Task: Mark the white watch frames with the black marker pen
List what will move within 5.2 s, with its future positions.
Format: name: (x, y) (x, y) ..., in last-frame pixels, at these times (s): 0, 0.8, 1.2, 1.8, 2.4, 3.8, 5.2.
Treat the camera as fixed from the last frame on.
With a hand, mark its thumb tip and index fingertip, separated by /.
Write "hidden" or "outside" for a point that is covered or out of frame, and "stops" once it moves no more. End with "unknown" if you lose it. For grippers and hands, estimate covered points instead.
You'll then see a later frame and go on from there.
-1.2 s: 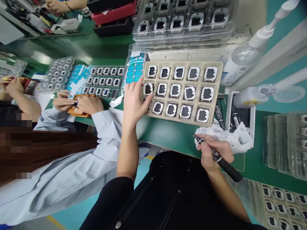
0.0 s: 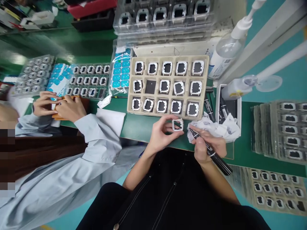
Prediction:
black marker pen: hidden (201, 144) (201, 144) (199, 146) (200, 145) (214, 155) (212, 157)
white watch frame: (177, 125) (179, 129) (180, 129) (180, 129) (179, 129) (167, 120) hidden
white watch frame: (164, 86) (164, 86) (164, 86) (164, 86) (164, 86) (164, 86) (163, 99)
left hand: (185, 133)/(177, 119) (185, 133)/(181, 125) (184, 133)/(181, 125) (183, 133)/(181, 125) (183, 133)/(181, 126) (174, 126)/(165, 111) (170, 112)/(164, 91)

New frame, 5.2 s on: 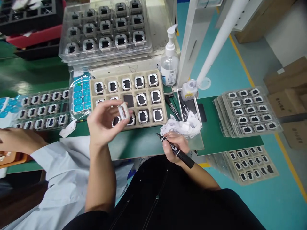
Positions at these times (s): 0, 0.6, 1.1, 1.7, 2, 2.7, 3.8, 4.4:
black marker pen: (177, 152) (171, 145) (170, 144) (168, 145) (167, 146) hidden (173, 145) (172, 150)
white watch frame: (124, 112) (153, 135) (153, 135) (154, 135) (154, 136) (154, 135) (153, 135) (126, 99)
left hand: (132, 122)/(122, 104) (158, 138)/(153, 130) (158, 139)/(154, 130) (157, 138)/(154, 130) (157, 138)/(154, 130) (159, 139)/(155, 131) (158, 139)/(152, 129) (131, 104)/(128, 92)
right hand: (164, 141)/(167, 143) (155, 136)/(156, 138) (155, 134)/(155, 138) (154, 134)/(154, 139) (154, 135)/(154, 140) unknown

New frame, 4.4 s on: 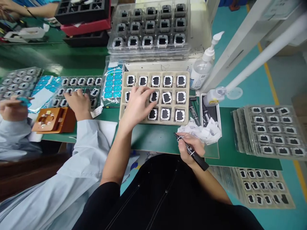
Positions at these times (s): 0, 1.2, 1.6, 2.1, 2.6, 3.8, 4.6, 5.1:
black marker pen: (193, 153) (193, 148) (189, 146) (187, 146) (182, 148) (190, 147) (187, 147) (187, 147)
white watch frame: (166, 98) (167, 131) (169, 134) stops
left hand: (156, 102)/(157, 90) (172, 138)/(168, 125) (174, 139)/(171, 130) (172, 138)/(171, 130) (170, 137)/(171, 130) (175, 141)/(169, 129) (172, 138)/(170, 130) (172, 138)/(170, 130)
right hand: (180, 140)/(182, 143) (180, 138)/(183, 139) (174, 135)/(175, 137) (174, 134)/(174, 137) (172, 134)/(171, 140) (175, 136)/(176, 139) (173, 135)/(173, 138) (173, 135)/(174, 139)

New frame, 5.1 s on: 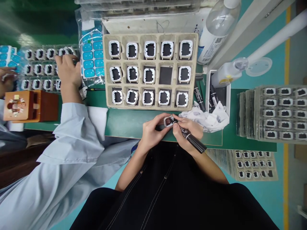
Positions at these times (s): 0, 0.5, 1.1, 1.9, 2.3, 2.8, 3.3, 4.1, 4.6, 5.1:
black marker pen: (190, 137) (194, 141) (191, 139) (203, 145) (202, 144) (203, 145) (195, 140) (192, 137) (187, 139) (190, 137)
white watch frame: (169, 121) (169, 122) (169, 122) (167, 71) (167, 72) (167, 74) stops
white watch frame: (185, 74) (185, 74) (185, 74) (185, 74) (185, 74) (179, 72) (167, 118) (170, 120) stops
left hand: (172, 125)/(169, 116) (176, 130)/(169, 116) (172, 126)/(170, 117) (173, 84)/(168, 63) (182, 82)/(186, 67) (179, 86)/(181, 66) (174, 124)/(169, 111) (173, 124)/(172, 115) stops
right hand: (174, 123)/(175, 128) (176, 126)/(177, 129) (175, 124)/(175, 129) (188, 130)/(192, 132) (187, 129)/(191, 131) (188, 130)/(195, 131) (178, 127)/(182, 128) (175, 123)/(176, 125) (173, 123)/(172, 126) (175, 122)/(175, 125)

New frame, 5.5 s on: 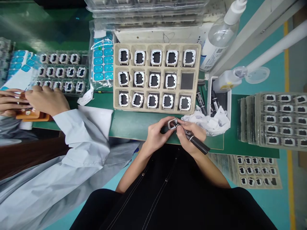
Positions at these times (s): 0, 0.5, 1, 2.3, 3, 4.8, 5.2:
black marker pen: (194, 140) (195, 141) (197, 143) (206, 149) (205, 150) hidden hidden
white watch frame: (172, 123) (172, 124) (172, 124) (186, 82) stops
white watch frame: (124, 56) (124, 56) (124, 56) (124, 56) (117, 53) (173, 122) (173, 123)
left hand: (175, 128)/(174, 118) (177, 129)/(173, 118) (177, 130)/(172, 117) (143, 58)/(143, 49) (129, 64)/(115, 41) (174, 126)/(174, 118) (174, 125)/(174, 118)
right hand: (177, 125)/(178, 129) (178, 127)/(179, 129) (179, 128)/(181, 130) (192, 134)/(197, 135) (192, 133)/(197, 136) unknown

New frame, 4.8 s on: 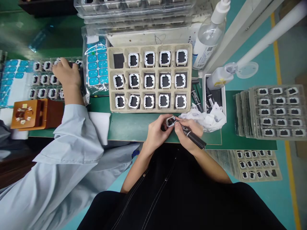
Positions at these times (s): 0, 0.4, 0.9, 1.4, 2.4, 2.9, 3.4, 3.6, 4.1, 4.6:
black marker pen: hidden hidden (188, 135) (191, 135) (197, 137) (203, 140) (200, 143) (199, 143) (200, 143) (198, 136)
white watch frame: (171, 121) (171, 122) (170, 121) (171, 122) (171, 122) (128, 90) (118, 56) (120, 59) stops
white watch frame: (133, 60) (133, 60) (133, 60) (133, 60) (133, 60) (133, 60) (133, 60) (133, 60) (130, 58) (167, 121)
left hand: (172, 124)/(172, 117) (172, 124)/(172, 117) (172, 124)/(171, 117) (173, 125)/(171, 117) (179, 129)/(171, 116) (142, 99)/(128, 80) (124, 60)/(122, 48) (135, 66)/(134, 57) (134, 63)/(132, 50) (175, 129)/(168, 114)

